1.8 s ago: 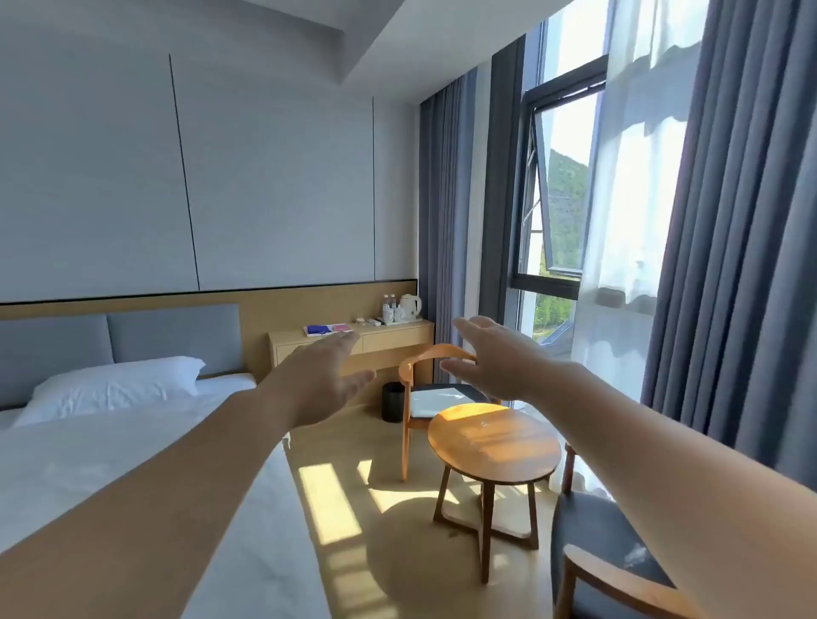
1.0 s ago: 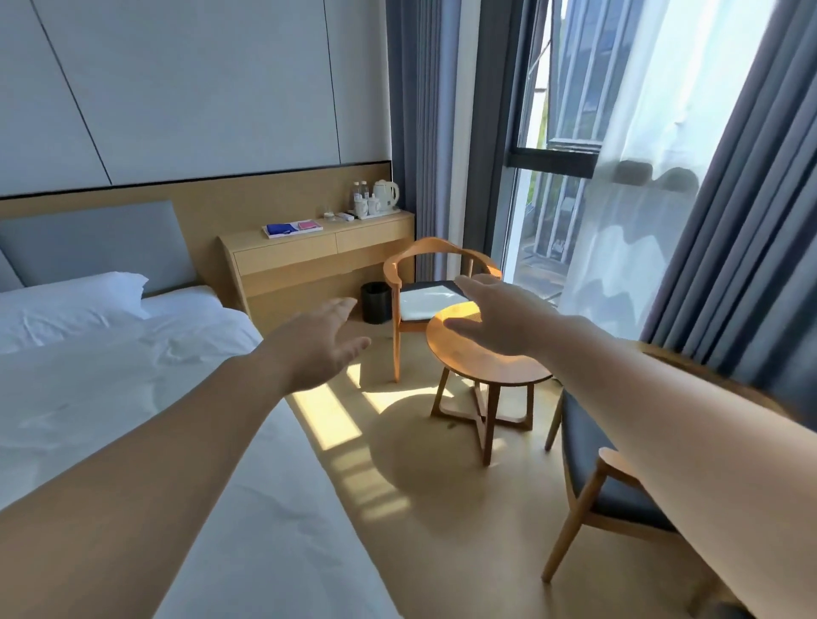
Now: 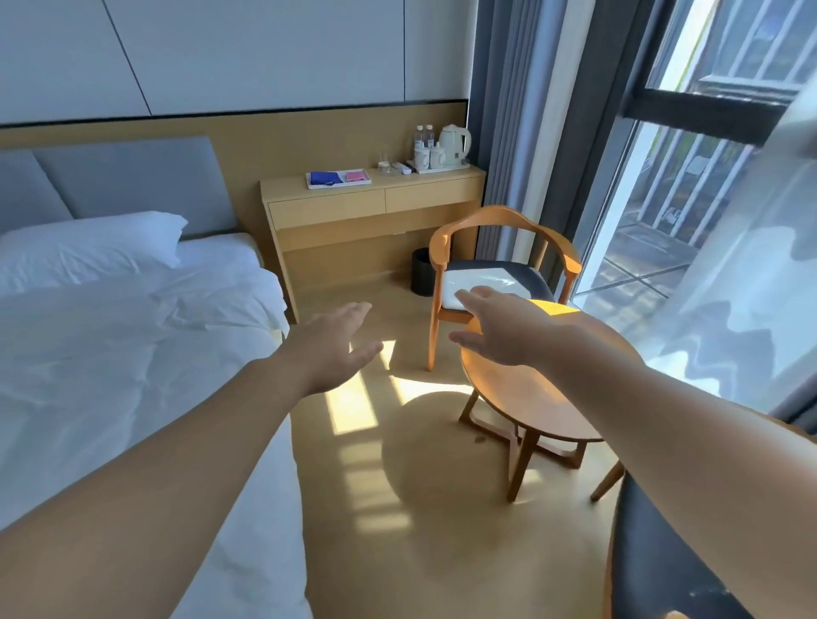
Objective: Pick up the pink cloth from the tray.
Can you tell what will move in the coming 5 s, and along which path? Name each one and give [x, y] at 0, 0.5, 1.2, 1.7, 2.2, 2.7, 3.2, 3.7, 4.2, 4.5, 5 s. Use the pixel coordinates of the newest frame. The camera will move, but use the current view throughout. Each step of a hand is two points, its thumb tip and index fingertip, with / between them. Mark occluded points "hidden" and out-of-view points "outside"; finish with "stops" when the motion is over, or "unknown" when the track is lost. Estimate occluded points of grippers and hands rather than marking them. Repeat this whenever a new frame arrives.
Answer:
left hand: [380, 340]/[367, 298] [343, 276]/[334, 248] [313, 232]/[303, 215] [341, 201]/[331, 191] [342, 189]/[332, 180] [319, 172]/[312, 165] [317, 170]/[312, 165] [322, 164]/[316, 161] [324, 162]/[318, 160] [321, 162]/[318, 159] [328, 164]/[328, 161]
right hand: [445, 333]/[453, 296] [399, 272]/[408, 249] [372, 230]/[381, 212] [386, 199]/[389, 186] [382, 188]/[384, 179] [354, 171]/[358, 164] [353, 169]/[357, 164] [358, 163]/[360, 160] [353, 164]/[355, 163] [348, 165]/[351, 163] [350, 173]/[352, 172]

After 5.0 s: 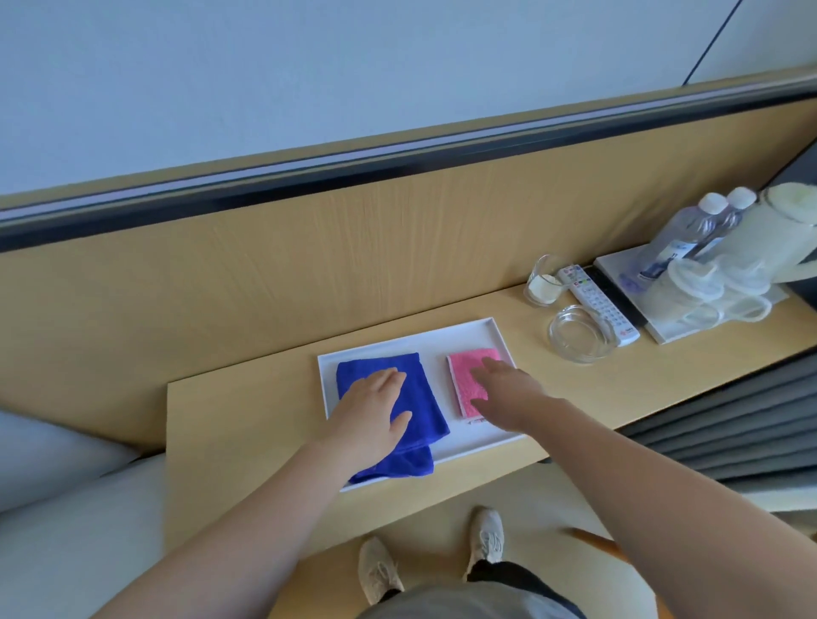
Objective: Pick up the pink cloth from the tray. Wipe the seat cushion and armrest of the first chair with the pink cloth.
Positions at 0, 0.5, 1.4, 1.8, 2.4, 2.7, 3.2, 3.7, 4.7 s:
pink cloth: [475, 380] [481, 385] [506, 359] [565, 432] outside outside outside outside outside
left hand: [407, 403]/[400, 363] [426, 381]/[417, 348] [486, 355]/[483, 364] [575, 442]/[570, 450] outside outside outside outside outside/[798, 604]
right hand: [474, 397]/[469, 363] [477, 366]/[469, 356] [522, 359]/[524, 327] [579, 422]/[571, 429] outside outside outside outside outside

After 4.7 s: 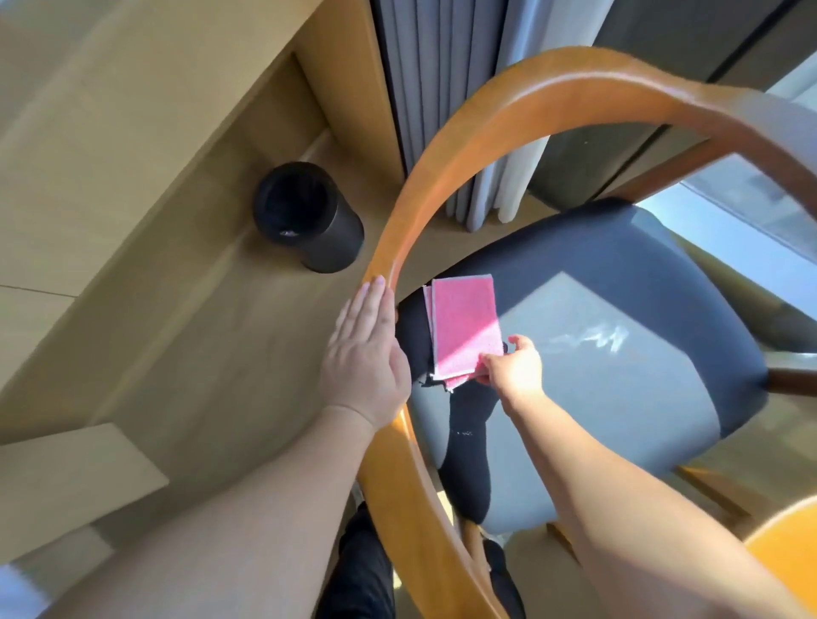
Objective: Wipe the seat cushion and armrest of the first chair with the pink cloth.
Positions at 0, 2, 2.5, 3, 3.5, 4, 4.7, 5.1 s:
pink cloth: [465, 328] hidden [435, 333] [493, 466] [484, 408] [465, 309] [544, 473] [549, 477]
left hand: [389, 334]/[387, 287] [390, 341]/[399, 312] [393, 340]/[403, 319] [418, 395]/[402, 396] [422, 394]/[398, 397] [422, 391]/[402, 400] [428, 397]/[409, 395] [428, 400]/[408, 398]

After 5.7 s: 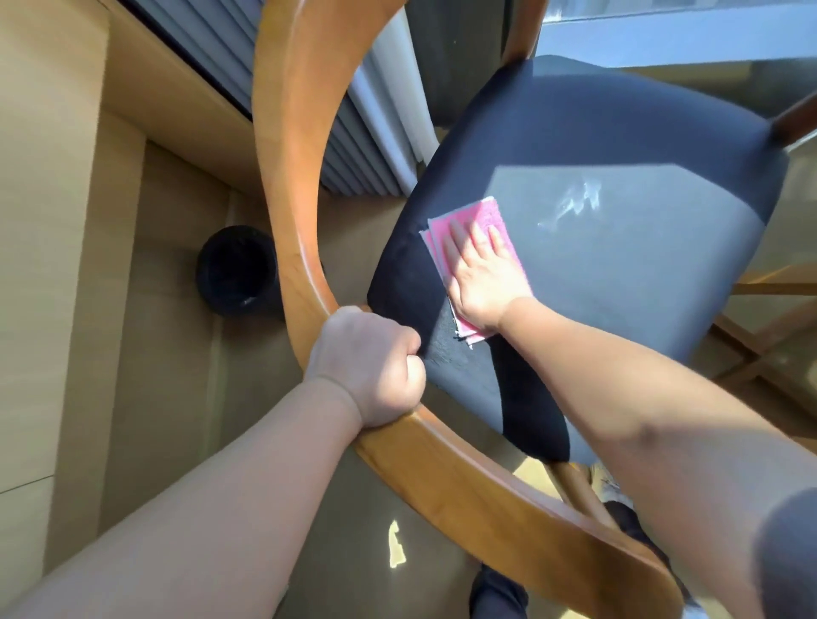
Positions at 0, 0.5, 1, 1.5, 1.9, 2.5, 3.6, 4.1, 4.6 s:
pink cloth: [476, 267] [459, 245] [653, 333] [650, 331] [523, 263] [463, 225] hidden hidden [471, 204]
left hand: [414, 352]/[393, 365] [410, 339]/[396, 357] [412, 346]/[399, 358] [414, 342]/[400, 360] [407, 346]/[400, 354] [378, 319]/[390, 334] outside outside outside
right hand: [451, 275]/[451, 238] [438, 251]/[440, 214] [626, 323]/[646, 287] [617, 322]/[640, 284] [489, 269]/[496, 226] [434, 230]/[437, 196] unknown

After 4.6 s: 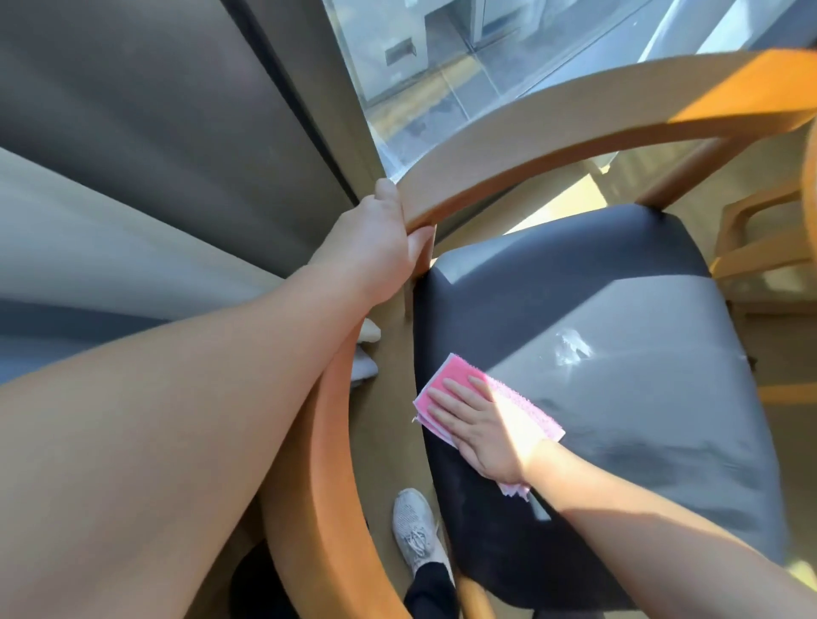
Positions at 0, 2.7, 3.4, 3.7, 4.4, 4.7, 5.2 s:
pink cloth: [485, 419] [563, 406] [535, 267] [548, 284] [590, 376] [588, 367] [581, 258]
left hand: [427, 221]/[393, 212] [553, 161]/[537, 77] [545, 165]/[537, 77] [547, 165]/[539, 78] [528, 359]/[530, 306] [533, 411]/[525, 326] [530, 408]/[522, 325]
right hand: [454, 432]/[432, 405] [538, 398]/[531, 364] [505, 246]/[516, 256] [518, 277]/[524, 242] [565, 374]/[566, 334] [566, 361]/[564, 326] [556, 239]/[559, 212]

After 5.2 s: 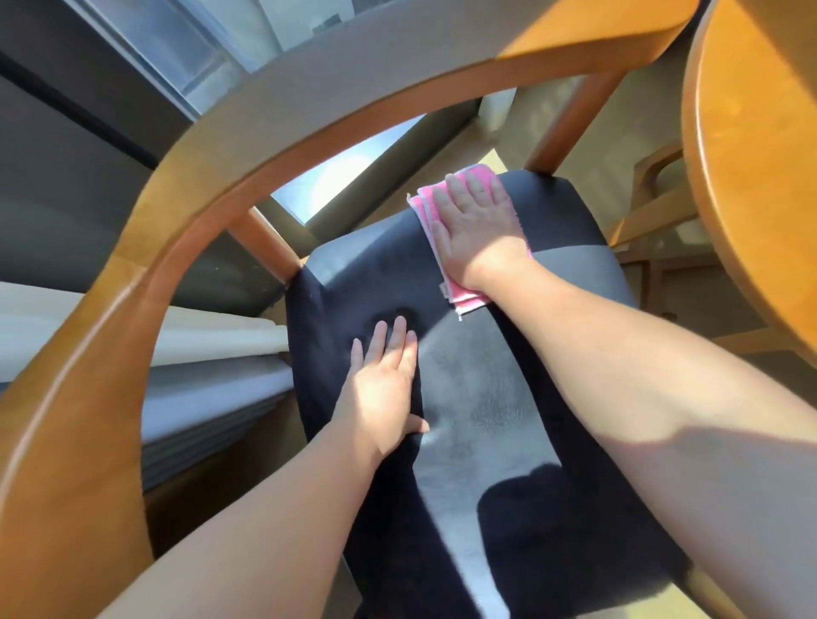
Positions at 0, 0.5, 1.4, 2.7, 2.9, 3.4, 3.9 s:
pink cloth: [470, 236] [569, 331] [579, 280] [483, 341] [441, 355] [376, 453] hidden
left hand: [427, 414]/[409, 322] [429, 418]/[409, 323] [425, 411]/[437, 326] [334, 429]/[339, 427] [305, 457]/[312, 446] [233, 538]/[265, 504] unknown
right hand: [436, 218]/[441, 185] [548, 325]/[550, 281] [571, 264]/[583, 249] [450, 335]/[455, 293] [405, 354]/[404, 311] [357, 476]/[353, 474] unknown

